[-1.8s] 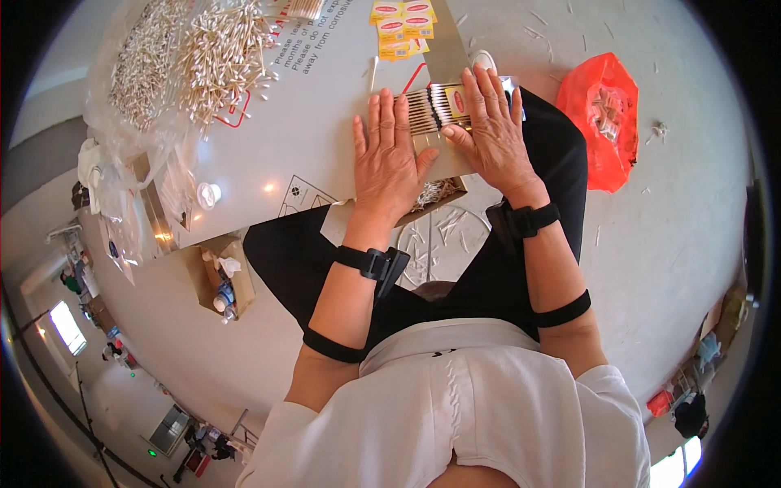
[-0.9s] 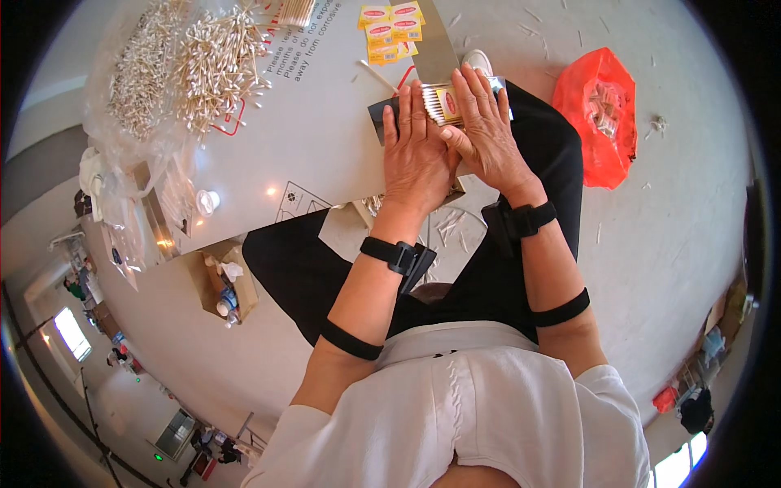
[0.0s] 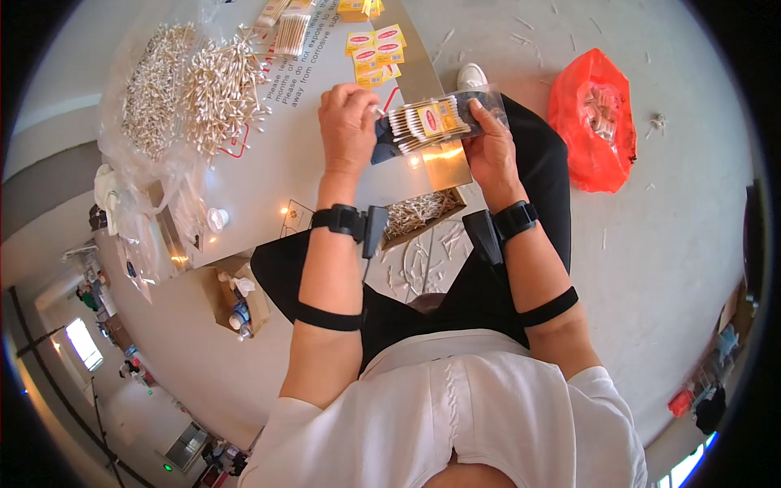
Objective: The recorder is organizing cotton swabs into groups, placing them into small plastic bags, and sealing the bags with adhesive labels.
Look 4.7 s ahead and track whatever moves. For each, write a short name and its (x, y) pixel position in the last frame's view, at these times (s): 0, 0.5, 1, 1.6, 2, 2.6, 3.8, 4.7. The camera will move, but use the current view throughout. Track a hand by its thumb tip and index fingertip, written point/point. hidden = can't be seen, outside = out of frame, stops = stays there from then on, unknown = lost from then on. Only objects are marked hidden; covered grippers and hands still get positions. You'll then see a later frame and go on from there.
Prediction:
dark flat guide strip: (425, 123) (430, 120) (434, 121) (421, 126) (407, 129) stops
row of cotton swabs: hidden hidden hidden hidden hidden hidden (327, 147) (337, 161)
single cotton swab: (375, 110) (311, 142) (311, 142) (311, 142) hidden hidden hidden hidden
right hand: (474, 101)/(469, 99) (474, 93)/(465, 95) (461, 96)/(455, 92) (461, 96)/(453, 93) (447, 113)/(458, 87) (344, 156)/(339, 150) (358, 164)/(352, 143) (356, 161)/(351, 144)

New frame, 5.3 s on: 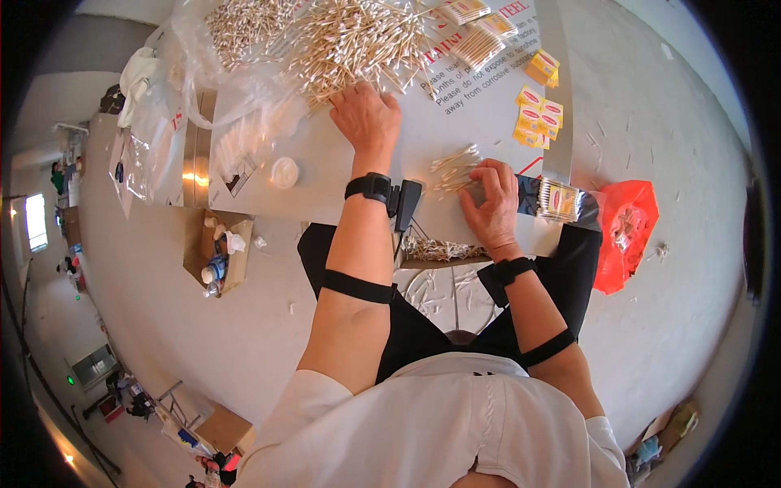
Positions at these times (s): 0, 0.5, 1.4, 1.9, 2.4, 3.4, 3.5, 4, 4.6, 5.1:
row of cotton swabs: (456, 171) (454, 170) (455, 169) (454, 167) (455, 162) (468, 173) (463, 171) (466, 173) (464, 171) (467, 148)
left hand: (386, 95)/(369, 93) (394, 119)/(395, 112) (402, 200)/(394, 196) (420, 141)/(423, 127) (452, 143)/(450, 134) (473, 193)/(464, 146) (460, 172)/(440, 130) (437, 153)/(419, 143) (454, 166)/(450, 127) (480, 173)/(461, 122)
right hand: (468, 192)/(476, 178) (466, 190)/(475, 177) (468, 190)/(475, 176) (466, 190)/(471, 176) (462, 190)/(470, 178) (514, 164)/(511, 146) (510, 158)/(508, 139) (500, 156)/(493, 137) (510, 162)/(500, 144) (515, 164)/(503, 149)

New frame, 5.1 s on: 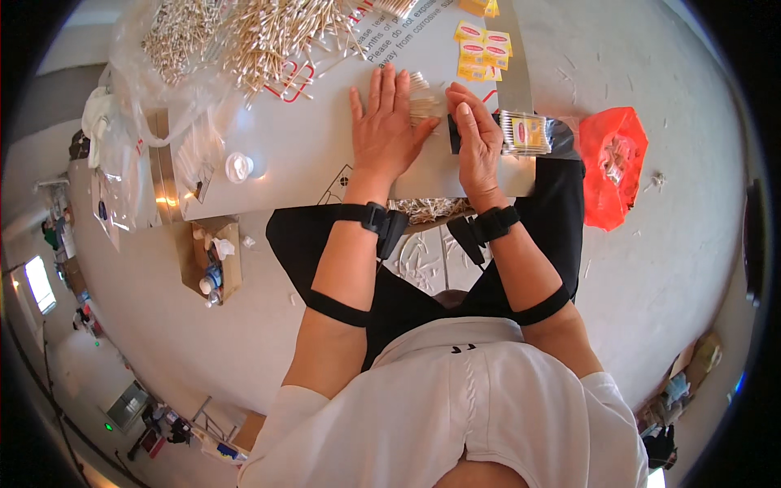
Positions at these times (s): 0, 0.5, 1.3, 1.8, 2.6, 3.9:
row of cotton swabs: (415, 99) (425, 132) (429, 133) (421, 127) (430, 131) (434, 120)
left hand: (435, 122)/(402, 74) (435, 158)/(407, 109) (446, 162)/(412, 109) (404, 127)/(366, 92) (391, 105)/(385, 80) (447, 173)/(422, 119)
right hand: (467, 104)/(452, 91) (459, 99)/(445, 86) (466, 103)/(445, 89) (468, 103)/(449, 85) (447, 91)/(437, 80) (481, 99)/(464, 81)

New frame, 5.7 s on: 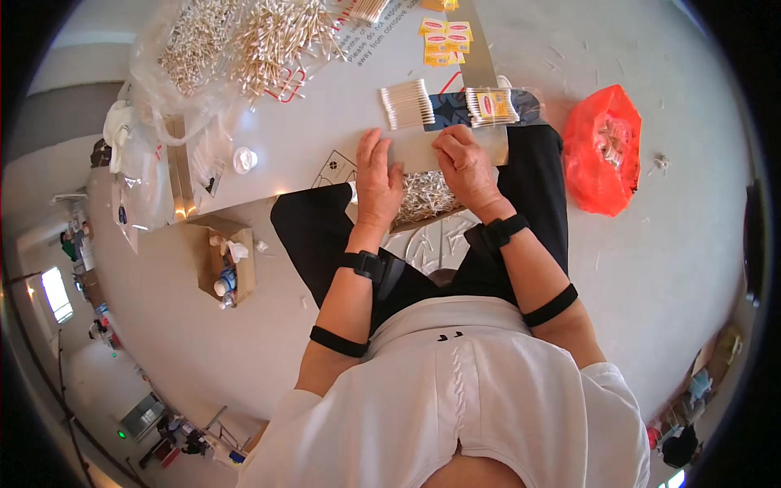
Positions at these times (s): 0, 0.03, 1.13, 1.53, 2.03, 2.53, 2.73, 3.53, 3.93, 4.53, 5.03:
right hand: (441, 152)/(437, 146) (441, 152)/(437, 146) (437, 150)/(435, 147) (445, 136)/(443, 132) (437, 123)/(435, 118) (440, 121)/(437, 117) (441, 119)/(436, 111) (438, 111)/(434, 104) (438, 110)/(433, 101) (436, 104)/(430, 93) (430, 92)/(429, 94)

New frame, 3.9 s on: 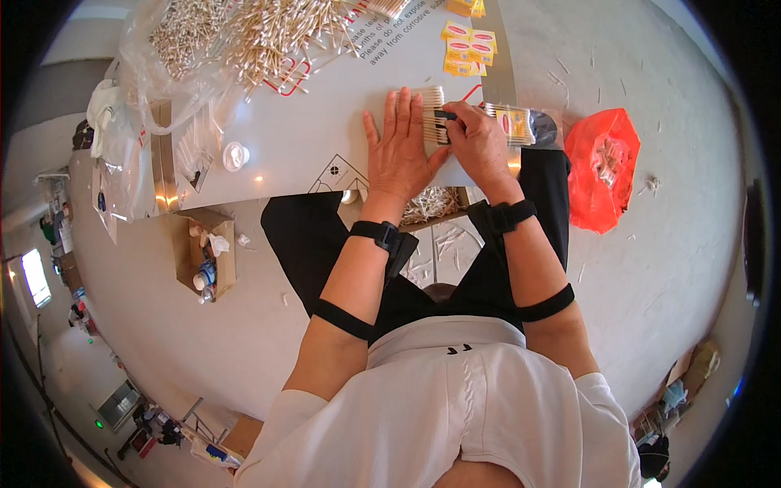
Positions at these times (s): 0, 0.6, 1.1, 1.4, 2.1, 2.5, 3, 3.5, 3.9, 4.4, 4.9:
row of cotton swabs: (428, 116) (428, 116) (426, 119) (427, 124) (428, 123) (428, 123) (428, 123) (430, 123) (430, 123) (473, 123) (482, 123)
small bunch of cotton swabs: hidden hidden (422, 93) (419, 86) (418, 87) (412, 69) stops
right hand: (451, 120)/(446, 111) (450, 113)/(444, 101) (444, 100)/(442, 102) (451, 107)/(446, 86) (448, 116)/(439, 97) (449, 125)/(432, 95) (484, 124)/(495, 86) (451, 138)/(447, 98) (494, 141)/(518, 99) unknown

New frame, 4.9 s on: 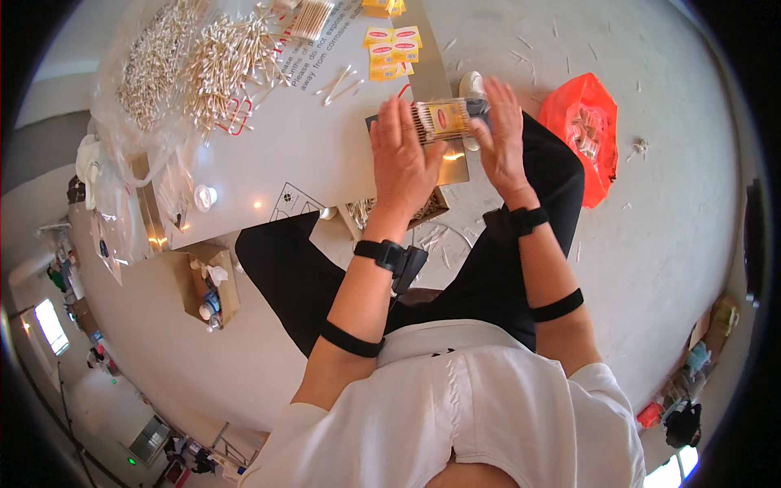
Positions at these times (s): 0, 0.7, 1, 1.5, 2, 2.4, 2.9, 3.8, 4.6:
clear plastic bag with yellow label: (450, 116) (447, 119) (447, 119) (447, 120) (446, 119) (447, 121) (448, 120) (463, 120) (477, 113)
dark flat guide strip: (430, 121) (431, 124) (424, 125) (422, 125) (421, 126) (424, 126) (427, 126) (434, 129) (453, 117)
row of cotton swabs: (420, 122) (407, 125) (408, 123) (406, 125) (406, 124) (409, 124) (415, 124) (439, 118) hidden
left hand: (444, 140)/(403, 100) (371, 111)/(362, 87) (408, 155)/(410, 143) (392, 156)/(390, 150) (410, 150)/(410, 143) (419, 143)/(414, 128) (393, 106)/(378, 81) (415, 102)/(411, 74) (371, 120)/(363, 109)
right hand: (463, 121)/(478, 84) (479, 98)/(471, 86) (483, 100)/(471, 89) (481, 100)/(469, 89) (478, 100)/(468, 89) (477, 102)/(469, 90) (476, 102)/(475, 87) (480, 102)/(480, 85) (492, 98)/(482, 100)

